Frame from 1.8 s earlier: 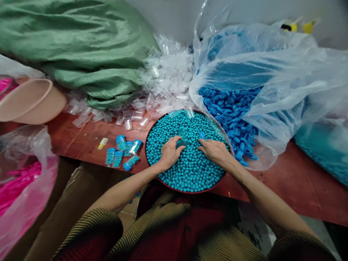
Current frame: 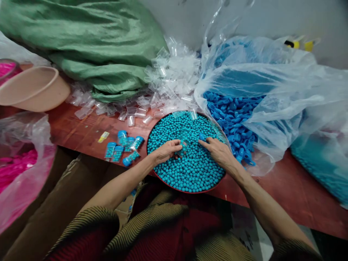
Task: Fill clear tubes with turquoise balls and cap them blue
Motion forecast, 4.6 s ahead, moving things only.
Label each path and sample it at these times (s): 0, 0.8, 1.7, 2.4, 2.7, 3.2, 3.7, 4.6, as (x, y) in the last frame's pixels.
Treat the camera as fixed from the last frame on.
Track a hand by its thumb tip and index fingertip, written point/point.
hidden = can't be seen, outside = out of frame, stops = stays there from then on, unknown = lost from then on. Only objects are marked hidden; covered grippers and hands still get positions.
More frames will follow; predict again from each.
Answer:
blue cap: (202, 138) (187, 143) (186, 143) (187, 145) (189, 146) (187, 147) (187, 148) (186, 150)
left hand: (184, 146)/(185, 146) (185, 147)/(186, 144) (188, 148)/(188, 139) (188, 150)/(190, 142) (189, 153)/(190, 141) (189, 157)/(189, 139) (190, 159)/(188, 142) (189, 159)/(189, 143)
right hand: (211, 146)/(200, 141) (191, 145)/(184, 139) (194, 150)/(184, 144) (195, 153)/(186, 148) (193, 150)/(189, 143) (192, 151)/(187, 145) (192, 152)/(188, 147) (192, 153)/(187, 151)

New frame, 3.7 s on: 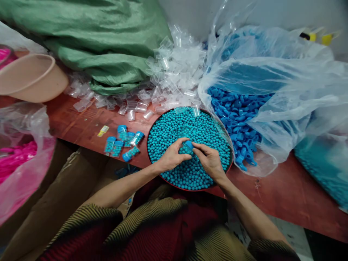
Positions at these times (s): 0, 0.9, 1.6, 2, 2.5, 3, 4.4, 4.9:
clear tube: (184, 149) (183, 152) (184, 150) (185, 146) (187, 151) (131, 135) (119, 133) (119, 133)
blue cap: (188, 146) (187, 148) (188, 149) (187, 143) (187, 145) (134, 129) (120, 127) (120, 127)
handful of blue caps: hidden hidden hidden hidden hidden (235, 125) (207, 122) (207, 122)
left hand: (190, 157)/(189, 140) (190, 157)/(190, 140) (189, 154)/(190, 145) (187, 150)/(187, 136) (191, 148)/(190, 144) (136, 129)/(132, 121) (186, 144)/(186, 141) (190, 144)/(190, 140)
right hand: (193, 150)/(189, 144) (193, 151)/(188, 149) (195, 153)/(191, 144) (183, 157)/(185, 137) (176, 159)/(186, 137) (226, 123)/(222, 120) (209, 140)/(207, 135) (193, 140)/(190, 136)

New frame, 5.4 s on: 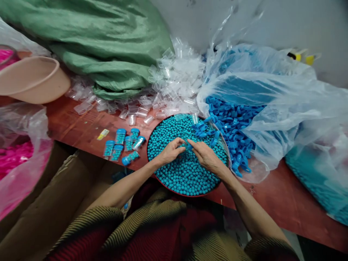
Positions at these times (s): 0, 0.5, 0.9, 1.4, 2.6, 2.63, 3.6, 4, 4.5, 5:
clear tube: (184, 146) (183, 149) (183, 150) (182, 150) (179, 153) (176, 151) (130, 145) stops
blue cap: (189, 145) (187, 147) (185, 147) (185, 147) (179, 149) (176, 147) (136, 143) stops
left hand: (186, 149)/(186, 146) (188, 154)/(189, 142) (186, 151)/(187, 146) (186, 149)/(187, 144) (180, 151)/(182, 146) (176, 150)/(178, 144) (185, 146)/(185, 142) (182, 141)/(180, 141) (183, 144)/(183, 141) (184, 145)/(183, 142)
right hand: (193, 149)/(186, 140) (190, 148)/(187, 148) (190, 153)/(182, 148) (192, 153)/(186, 145) (175, 162)/(182, 144) (176, 161)/(182, 144) (197, 147)/(197, 149) (194, 150)/(192, 150) (199, 150)/(201, 149) (200, 152)/(200, 150)

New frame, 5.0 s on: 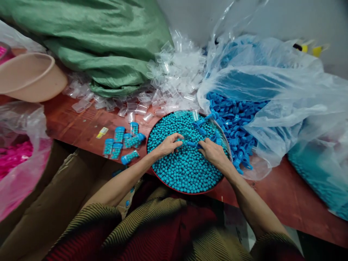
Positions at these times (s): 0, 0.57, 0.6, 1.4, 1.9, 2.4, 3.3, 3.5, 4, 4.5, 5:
clear tube: (181, 141) (183, 143) (182, 143) (182, 143) (182, 147) (182, 146) (182, 150) (181, 153) (126, 137) (117, 146) (117, 146)
blue cap: (191, 144) (199, 151) (199, 151) (189, 143) (186, 145) (186, 145) (182, 146) (181, 147) (129, 136) (116, 141) (116, 141)
left hand: (184, 142)/(183, 140) (186, 145)/(187, 140) (186, 145)/(186, 140) (184, 146)/(185, 141) (187, 147)/(188, 141) (188, 149)/(187, 142) (187, 148)/(189, 145) (184, 150)/(186, 147) (136, 134)/(134, 127) (185, 141)/(185, 136) (185, 139)/(186, 137)
right hand: (200, 149)/(201, 147) (200, 153)/(194, 150) (201, 153)/(195, 150) (195, 143)/(191, 140) (192, 151)/(184, 144) (191, 145)/(189, 135) (176, 159)/(181, 138) (172, 161)/(179, 138) (206, 138)/(213, 141) (201, 144)/(201, 140) (196, 138)/(195, 131)

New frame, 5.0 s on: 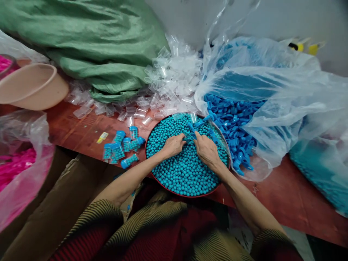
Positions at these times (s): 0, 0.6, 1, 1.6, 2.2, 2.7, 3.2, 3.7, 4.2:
clear tube: hidden (184, 140) (184, 143) (184, 146) (184, 145) (185, 152) (131, 136) (128, 137) (128, 137)
blue cap: hidden (189, 139) (189, 140) (188, 144) (186, 141) (185, 147) (135, 132) stops
left hand: (185, 142)/(185, 139) (187, 143)/(189, 137) (188, 146)/(190, 134) (188, 148)/(189, 141) (187, 148)/(188, 135) (188, 151)/(189, 145) (137, 136)/(137, 128) (186, 139)/(186, 131) (190, 142)/(189, 137)
right hand: (195, 140)/(194, 133) (194, 142)/(189, 138) (193, 143)/(189, 143) (193, 149)/(190, 148) (181, 156)/(186, 136) (175, 159)/(185, 141) (197, 134)/(196, 128) (202, 141)/(199, 133) (198, 143)/(198, 145)

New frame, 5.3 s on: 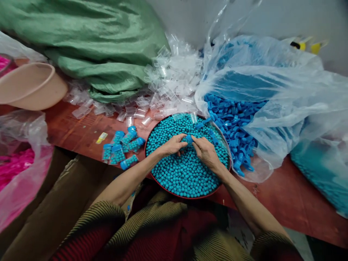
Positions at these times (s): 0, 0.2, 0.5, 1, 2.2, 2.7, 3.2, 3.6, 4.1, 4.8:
clear tube: (184, 142) (184, 142) (184, 143) (184, 146) (186, 151) (162, 142) (128, 135) hidden hidden hidden
blue cap: (189, 139) (188, 140) (188, 141) (187, 143) (187, 145) (165, 138) (130, 130) hidden hidden hidden
filled tube with blue cap: (107, 152) (107, 152) (107, 152) (107, 152) (107, 152) (107, 152) (107, 152) (89, 159) hidden hidden
filled tube with blue cap: (113, 159) (113, 159) (113, 159) (113, 159) (113, 159) (113, 159) (113, 159) (88, 175) hidden hidden
left hand: (189, 145)/(191, 142) (190, 145)/(191, 137) (190, 146)/(190, 135) (190, 152)/(191, 138) (192, 149)/(191, 144) (165, 141)/(164, 134) (146, 137)/(144, 131) (125, 158)/(121, 153) (113, 137)/(108, 132) (103, 152)/(101, 150)
right hand: (192, 144)/(188, 138) (193, 143)/(188, 140) (193, 144)/(188, 141) (192, 146)/(187, 143) (180, 159)/(185, 140) (181, 154)/(184, 136) (182, 157)/(179, 148) (187, 156)/(183, 150) (187, 150)/(184, 145) (183, 99)/(179, 95)

